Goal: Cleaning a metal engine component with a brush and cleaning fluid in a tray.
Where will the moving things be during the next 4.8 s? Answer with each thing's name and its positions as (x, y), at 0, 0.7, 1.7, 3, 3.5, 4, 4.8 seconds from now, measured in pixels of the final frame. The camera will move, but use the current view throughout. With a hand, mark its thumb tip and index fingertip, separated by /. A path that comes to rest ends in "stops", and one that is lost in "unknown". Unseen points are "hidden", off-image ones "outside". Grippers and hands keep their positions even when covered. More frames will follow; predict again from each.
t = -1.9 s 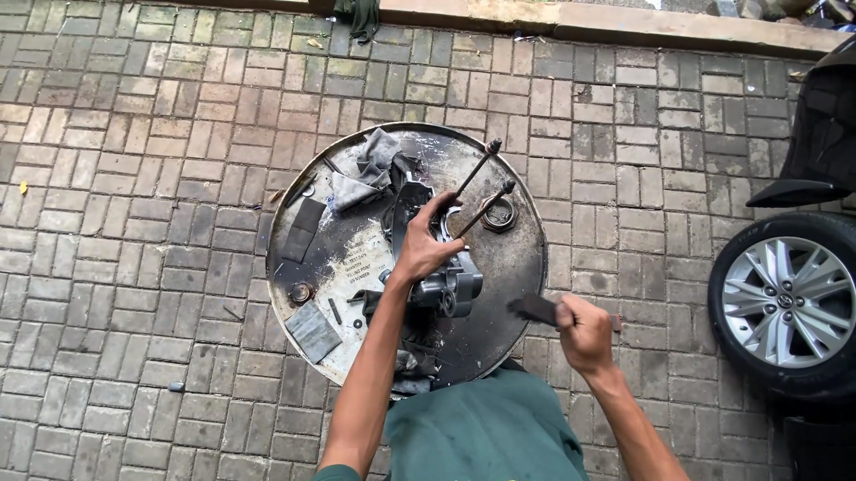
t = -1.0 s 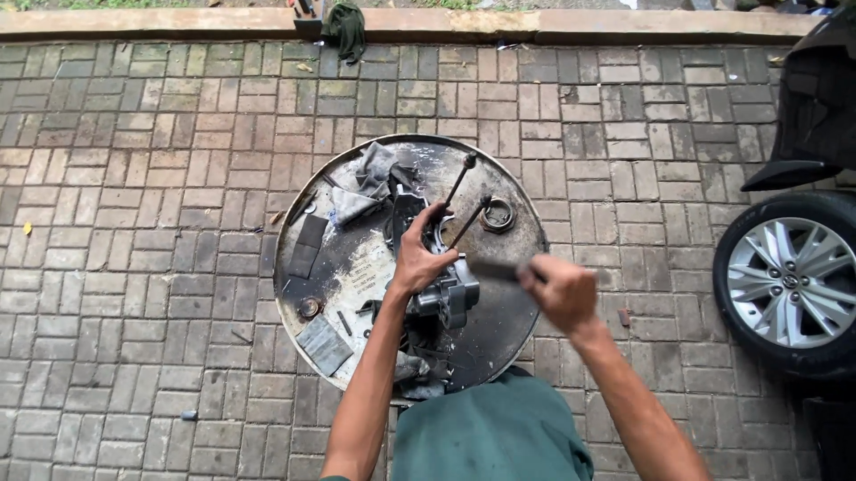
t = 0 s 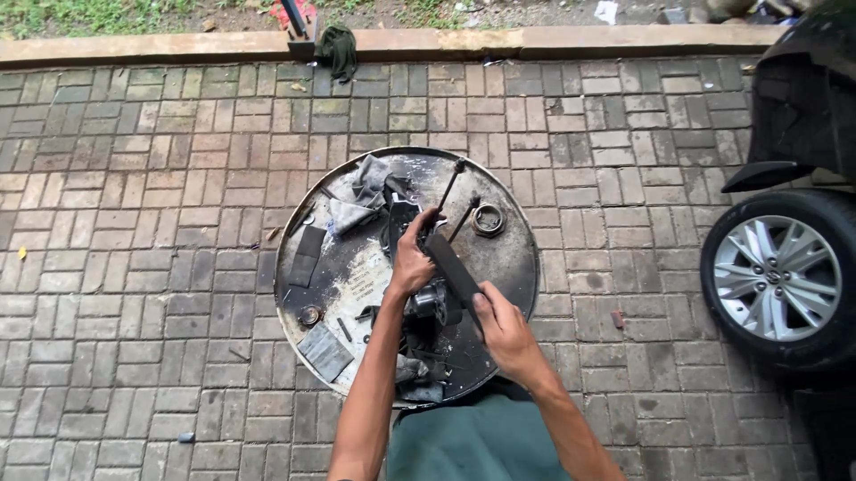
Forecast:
black wire brush: (459, 277) (472, 282) (466, 286) (466, 290) (476, 343) (476, 352) (527, 344)
right hand: (476, 298)/(470, 313) (487, 302)/(474, 315) (477, 308)/(466, 323) (472, 317)/(476, 314) (475, 365)/(466, 352) (478, 373)/(464, 364) (538, 359)/(514, 375)

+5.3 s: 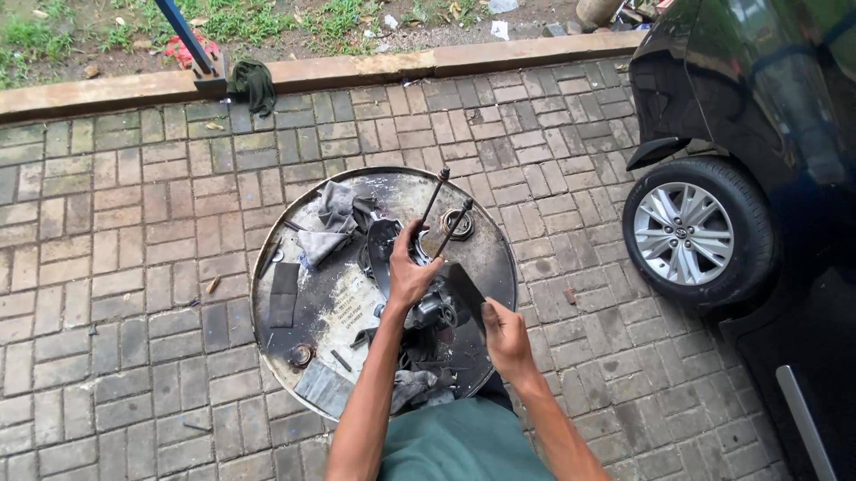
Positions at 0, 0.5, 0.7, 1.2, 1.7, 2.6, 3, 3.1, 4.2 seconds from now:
black wire brush: (469, 295) (471, 293) (472, 285) (481, 282) (467, 290) (487, 316) (486, 298) (480, 286) (466, 331)
right hand: (487, 305)/(482, 342) (493, 301)/(481, 339) (493, 295)/(487, 332) (502, 294)/(489, 336) (487, 306)/(485, 337) (506, 322)/(488, 366) (503, 307)/(487, 351) (500, 297)/(490, 343) (486, 334)/(492, 355)

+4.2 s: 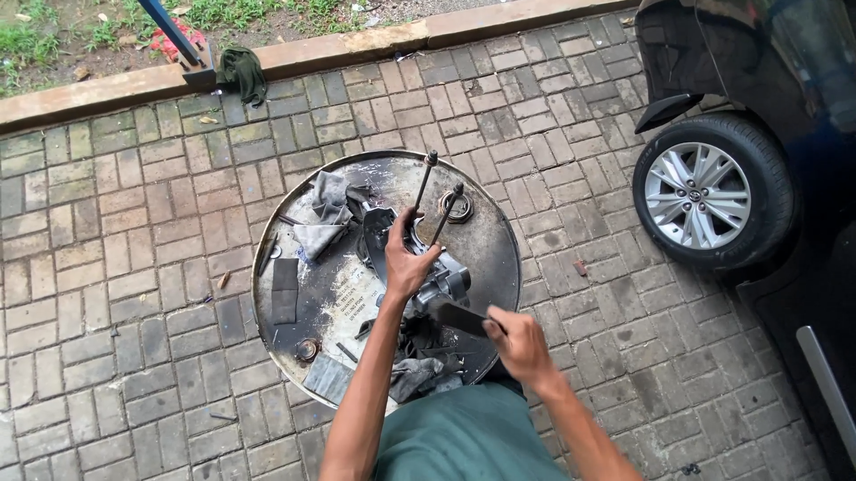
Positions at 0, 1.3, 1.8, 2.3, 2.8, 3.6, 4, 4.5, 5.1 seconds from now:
black wire brush: (465, 321) (460, 312) (487, 298) (498, 283) (492, 306) (464, 312) (457, 316) (498, 291) (495, 314)
right hand: (486, 324)/(494, 343) (474, 303)/(504, 294) (497, 293)/(523, 288) (512, 276)/(536, 271) (502, 295)/(524, 292) (481, 300)/(510, 293) (476, 306)/(504, 300) (511, 285)/(536, 284) (508, 305)/(536, 302)

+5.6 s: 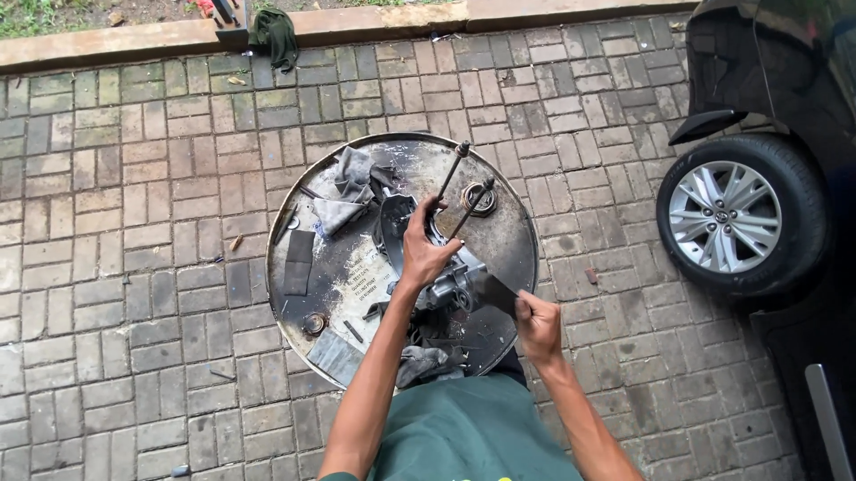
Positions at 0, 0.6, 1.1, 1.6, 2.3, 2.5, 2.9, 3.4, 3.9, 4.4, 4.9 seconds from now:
black wire brush: (500, 295) (490, 303) (520, 343) (494, 294) (491, 328) (487, 331) (494, 331) (502, 313) (501, 311) stops
right hand: (516, 302)/(524, 326) (504, 322)/(497, 343) (532, 352)/(522, 378) (502, 313)/(481, 344) (499, 333)/(469, 347) (491, 339)/(470, 350) (502, 328)/(475, 345) (514, 321)/(478, 336) (507, 319)/(474, 338) (509, 317)/(478, 337) (510, 311)/(479, 336)

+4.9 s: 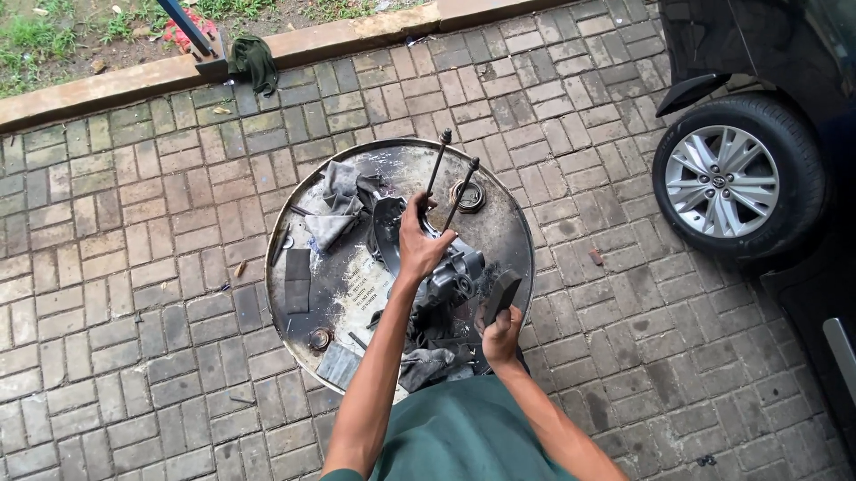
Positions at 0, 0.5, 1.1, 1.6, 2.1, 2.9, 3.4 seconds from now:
black wire brush: (500, 299) (503, 300) (504, 264) (509, 291) (484, 274) (483, 271) (504, 283)
right hand: (508, 304)/(481, 332) (513, 309)/(482, 332) (517, 279)/(493, 302) (520, 301)/(525, 336) (505, 285)/(515, 322) (501, 283)/(529, 316) (523, 286)/(530, 322)

